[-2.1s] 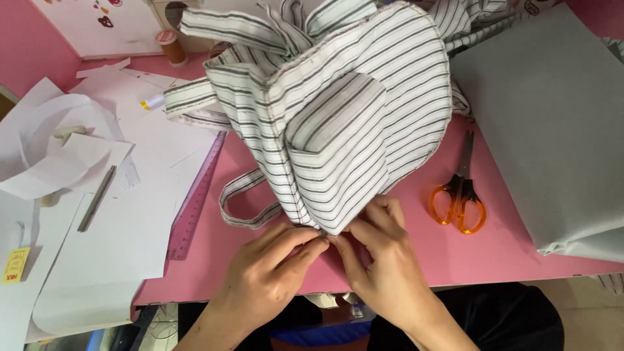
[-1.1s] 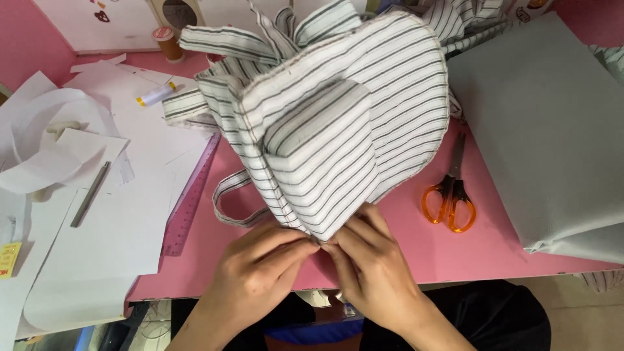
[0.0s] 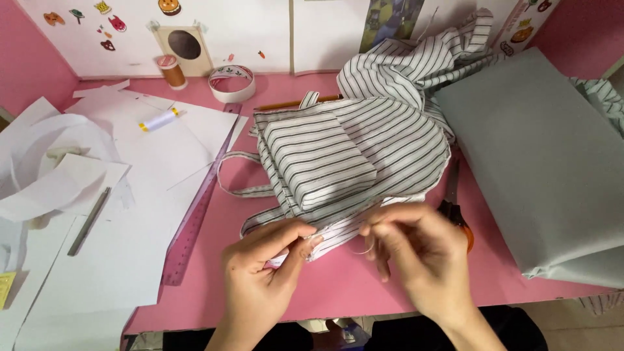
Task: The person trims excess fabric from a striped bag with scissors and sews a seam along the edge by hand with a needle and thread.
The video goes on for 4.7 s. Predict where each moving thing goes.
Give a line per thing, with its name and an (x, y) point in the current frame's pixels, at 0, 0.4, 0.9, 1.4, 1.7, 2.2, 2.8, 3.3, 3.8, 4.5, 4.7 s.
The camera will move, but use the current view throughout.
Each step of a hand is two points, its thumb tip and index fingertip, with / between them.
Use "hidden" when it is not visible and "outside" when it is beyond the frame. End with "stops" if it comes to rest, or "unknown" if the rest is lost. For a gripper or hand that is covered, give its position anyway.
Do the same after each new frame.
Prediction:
striped fabric backpack: (346, 171) (343, 170) (342, 170) (342, 168) (341, 171) (343, 174) (344, 172) (343, 168) (357, 177) (358, 175) (360, 173)
sewing needle with white thread: (363, 227) (336, 228) (329, 242) (310, 250) (290, 331) outside (339, 247) (320, 243) (345, 266) (343, 254) (346, 249)
left hand: (311, 238)/(314, 235) (313, 237)/(310, 235) (311, 239)/(310, 230) (303, 240)/(309, 225) (304, 237)/(305, 224) (307, 237)/(305, 224) (282, 236)/(268, 261) (298, 231)/(300, 231) (326, 259)/(329, 260) (331, 256)/(329, 255) (332, 251)/(332, 246)
right hand: (378, 228)/(373, 224) (355, 236)/(344, 225) (344, 251)/(328, 246) (334, 270)/(310, 259) (294, 335)/(297, 343) outside (345, 250)/(330, 250) (323, 259)/(321, 250) (347, 280)/(334, 277) (346, 263)/(338, 275) (349, 258)/(341, 272)

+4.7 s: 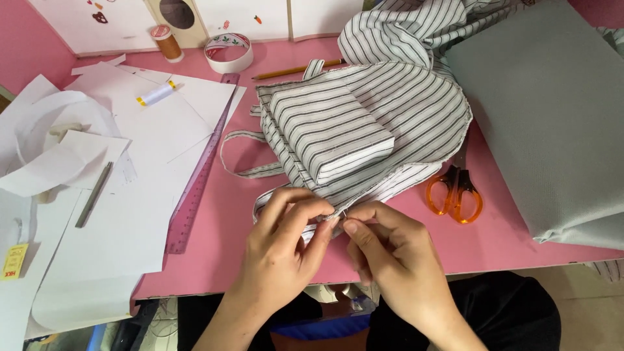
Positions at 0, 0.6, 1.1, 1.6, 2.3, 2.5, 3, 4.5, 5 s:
striped fabric backpack: (358, 133) (358, 131) (380, 131) (404, 138) (407, 134) (406, 133) (404, 126) (425, 130) (410, 121)
sewing needle with white thread: (345, 214) (344, 220) (372, 246) (373, 256) (372, 255) (372, 250) (371, 248) (373, 250) (369, 238)
left hand: (329, 215)/(329, 210) (334, 211)/(337, 211) (362, 255)/(366, 241) (366, 258)/(362, 256) (367, 256)/(358, 258) (365, 256)/(363, 251) (370, 239)/(370, 237) (349, 240)/(362, 244) (345, 235)/(360, 235)
right hand: (348, 223)/(340, 237) (346, 221)/(341, 232) (377, 247)/(370, 240) (380, 254)/(372, 250) (381, 256)/(371, 251) (378, 256)/(368, 248) (374, 250)/(373, 243) (376, 249)/(380, 242) (376, 240)/(371, 237)

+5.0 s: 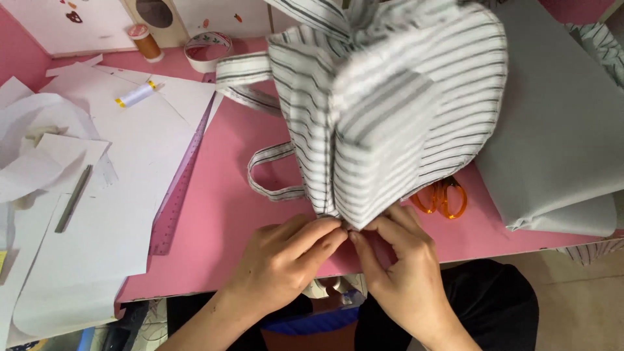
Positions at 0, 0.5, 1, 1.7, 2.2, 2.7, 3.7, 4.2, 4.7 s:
striped fabric backpack: (385, 117) (346, 117) (324, 127) (326, 127) (326, 126) (325, 128) (331, 129) (330, 127) (364, 123)
sewing needle with white thread: (349, 231) (344, 218) (340, 206) (344, 198) (310, 202) (317, 223) (436, 196) (319, 210) (351, 256)
left hand: (325, 230)/(340, 229) (330, 215)/(330, 208) (312, 205)/(315, 210) (297, 198)/(297, 190) (294, 200)/(297, 187) (291, 200)/(293, 189) (234, 190)/(228, 176) (297, 201)/(300, 194) (342, 246)/(341, 240)
right hand: (356, 233)/(351, 231) (353, 218)/(351, 216) (351, 205)/(355, 207) (349, 211)/(352, 197) (311, 212)/(304, 206) (317, 244)/(311, 233) (445, 204)/(434, 197) (322, 239)/(315, 225) (351, 268)/(351, 250)

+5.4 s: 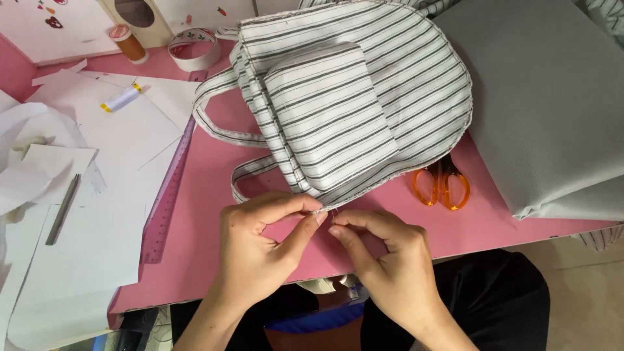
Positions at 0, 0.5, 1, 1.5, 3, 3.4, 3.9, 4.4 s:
striped fabric backpack: (346, 107) (345, 104) (345, 103) (345, 106) (371, 116) (391, 119) (371, 111) (356, 109)
sewing needle with white thread: (332, 217) (330, 214) (331, 213) (332, 213) (342, 237) (342, 238) (339, 226) (333, 226)
left hand: (320, 214)/(322, 205) (318, 209)/(318, 205) (320, 208)/(319, 202) (317, 208)/(322, 207) (319, 232)/(334, 226) (329, 231)/(334, 231) (322, 231)/(331, 227) (320, 230)/(328, 226)
right hand: (336, 231)/(330, 219) (334, 224)/(329, 216) (335, 223)/(333, 217) (336, 220)/(328, 221) (352, 238)/(342, 230) (342, 238)/(349, 234) (347, 229)/(341, 218) (341, 225)/(338, 222)

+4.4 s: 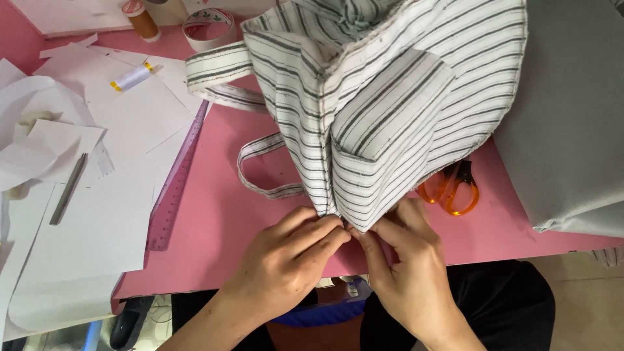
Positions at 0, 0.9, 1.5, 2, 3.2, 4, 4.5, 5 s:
striped fabric backpack: (382, 107) (378, 107) (359, 96) (352, 113) (338, 124) (347, 122) (351, 121) (353, 127)
sewing needle with white thread: (348, 228) (350, 235) (334, 212) (325, 209) (341, 198) (340, 185) (394, 165) (346, 217)
left hand: (336, 232)/(344, 229) (335, 230)/(347, 234) (327, 215)/(330, 210) (313, 213)/(316, 209) (293, 205)/(301, 210) (300, 203)/(308, 203) (302, 206)/(310, 207) (311, 199)/(308, 194)
right hand: (356, 228)/(353, 224) (365, 239)/(356, 237) (338, 218)/(333, 196) (353, 214)/(329, 208) (363, 211)/(349, 191) (366, 185)/(351, 181) (400, 183)/(384, 172) (356, 231)/(348, 223)

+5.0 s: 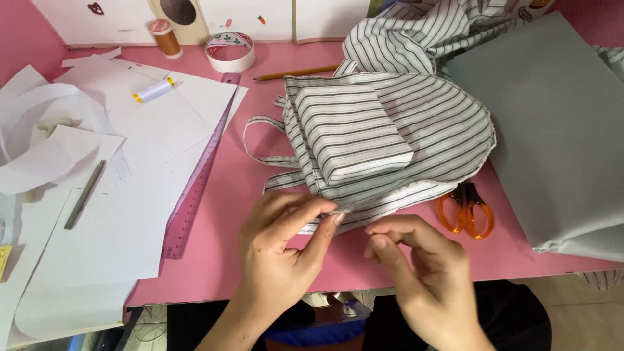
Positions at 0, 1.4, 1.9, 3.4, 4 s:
striped fabric backpack: (380, 146) (382, 140) (377, 138) (426, 141) (437, 147)
sewing needle with white thread: (368, 229) (349, 219) (344, 219) (389, 265) (386, 258)
left hand: (337, 211)/(335, 206) (337, 209)/(334, 210) (327, 216)/(331, 218) (381, 269)/(385, 256) (383, 260)/(385, 253)
right hand: (377, 243)/(369, 235) (353, 223)/(347, 253) (350, 221)/(336, 231) (391, 264)/(387, 262) (389, 259)/(382, 260)

